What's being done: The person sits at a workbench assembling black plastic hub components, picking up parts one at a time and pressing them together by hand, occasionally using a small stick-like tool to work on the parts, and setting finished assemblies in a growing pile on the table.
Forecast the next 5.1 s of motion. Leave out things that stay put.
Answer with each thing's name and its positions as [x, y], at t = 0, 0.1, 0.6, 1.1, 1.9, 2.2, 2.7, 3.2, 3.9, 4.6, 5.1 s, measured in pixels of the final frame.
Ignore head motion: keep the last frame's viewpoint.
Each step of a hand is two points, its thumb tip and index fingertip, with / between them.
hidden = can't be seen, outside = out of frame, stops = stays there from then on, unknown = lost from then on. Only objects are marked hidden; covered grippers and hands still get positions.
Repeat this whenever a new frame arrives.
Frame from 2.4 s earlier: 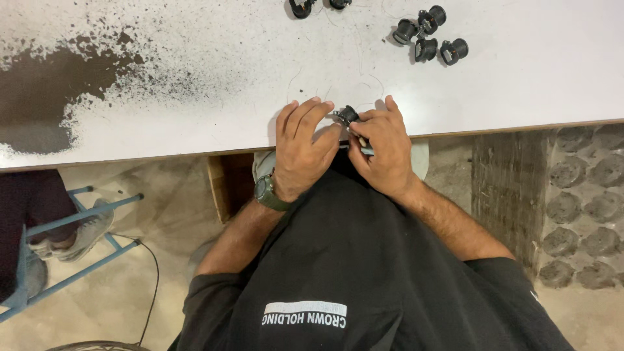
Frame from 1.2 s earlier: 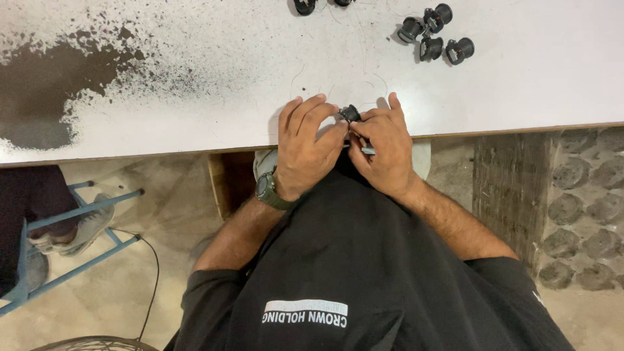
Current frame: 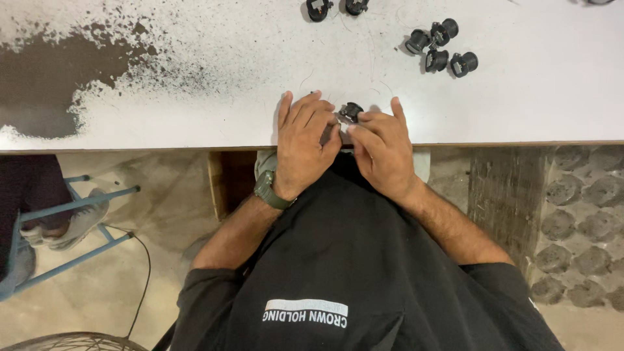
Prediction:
small blade tool with taped handle: [375, 124] [376, 122] [370, 104] [370, 109] [371, 113] [364, 114] [385, 125] [366, 151] [423, 102] [392, 103] [380, 117]
black plastic hub: [351, 113] [348, 110] [347, 111] [353, 125] [352, 126] [350, 130] [357, 128] [357, 128] [430, 70] stops
black plastic hub: [356, 6] [356, 6] [356, 6] [356, 6] [356, 6] [356, 6] [356, 6] [356, 6] [356, 6] [366, 118] [366, 128]
left hand: [334, 127]/[334, 119] [333, 125]/[332, 111] [348, 115]/[341, 102] [344, 126]/[342, 122] [341, 135]/[340, 133] [342, 134]/[343, 128] [343, 136]/[338, 132] [344, 136]/[339, 134] [347, 56]/[330, 47] [354, 130]/[369, 106] [348, 142]/[351, 133]
right hand: [361, 134]/[354, 127] [369, 132]/[364, 122] [359, 129]/[364, 111] [352, 138]/[362, 118] [350, 138]/[362, 122] [351, 143]/[358, 121] [365, 141]/[372, 131] [361, 149]/[362, 143] [413, 106]/[417, 93] [372, 136]/[383, 110] [359, 141]/[372, 124]

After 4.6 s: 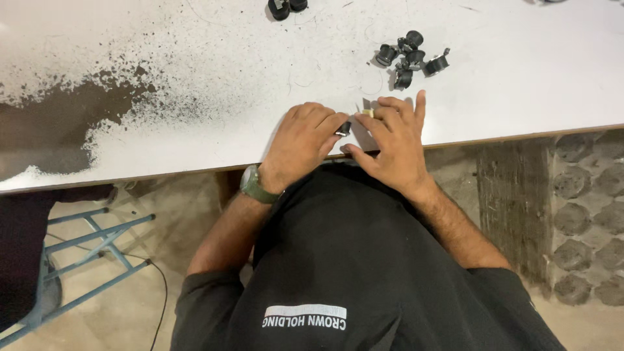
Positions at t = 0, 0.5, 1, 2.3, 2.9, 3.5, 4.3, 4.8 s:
small blade tool with taped handle: [368, 112] [359, 127] [351, 157] [345, 159] [360, 126] [351, 125] [353, 121] [352, 164]
black plastic hub: [342, 128] [344, 138] [338, 139] [335, 138] [335, 136] [335, 139] stops
left hand: [336, 140]/[345, 117] [331, 152]/[331, 143] [330, 150]/[328, 142] [327, 148]/[326, 146] [322, 147]/[320, 126] [321, 145]/[320, 139] [321, 146]/[317, 143] [329, 148]/[322, 147]
right hand: [354, 144]/[360, 119] [343, 150]/[352, 134] [350, 157]/[352, 149] [345, 157]/[343, 157] [351, 150]/[350, 135] [337, 152]/[345, 133] [342, 151]/[346, 132] [346, 156]/[344, 151]

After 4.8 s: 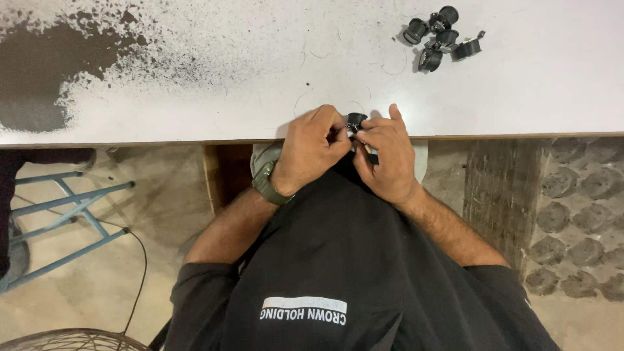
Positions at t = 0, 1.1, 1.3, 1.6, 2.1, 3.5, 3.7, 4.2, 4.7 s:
small blade tool with taped handle: [366, 149] [378, 92] [372, 98] [369, 105] [373, 106] [355, 145] [355, 145] [352, 142] [346, 138]
black plastic hub: [355, 123] [411, 50] stops
black plastic hub: hidden [330, 82] [341, 109] [348, 118] [352, 118] [347, 120] stops
left hand: [343, 130]/[336, 129] [335, 92]/[329, 68] [350, 121]/[338, 102] [358, 122]/[345, 97] [335, 137]/[333, 129] [334, 131]/[336, 132] [338, 132]/[339, 131] [334, 129]/[333, 126] [330, 131]/[332, 127]
right hand: [359, 141]/[361, 135] [364, 126]/[368, 102] [350, 134]/[359, 105] [354, 131]/[359, 110] [350, 130]/[364, 114] [353, 142]/[354, 135] [351, 143]/[353, 135] [351, 142]/[354, 141] [350, 140]/[346, 138]

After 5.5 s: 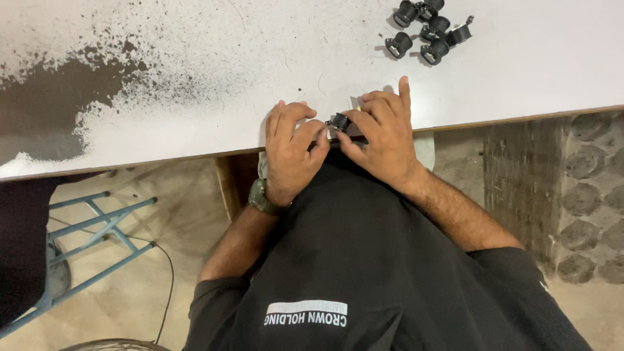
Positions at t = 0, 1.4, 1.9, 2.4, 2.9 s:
small blade tool with taped handle: [360, 103] [355, 108] [354, 109] [362, 105] [358, 150]
left hand: [323, 131]/[321, 125] [326, 140]/[325, 132] [331, 142]/[331, 133] [327, 135]/[321, 133] [333, 138]/[325, 137]
right hand: [342, 135]/[348, 116] [343, 141]/[350, 119] [342, 143]/[347, 120] [348, 138]/[350, 119] [353, 146]/[351, 139]

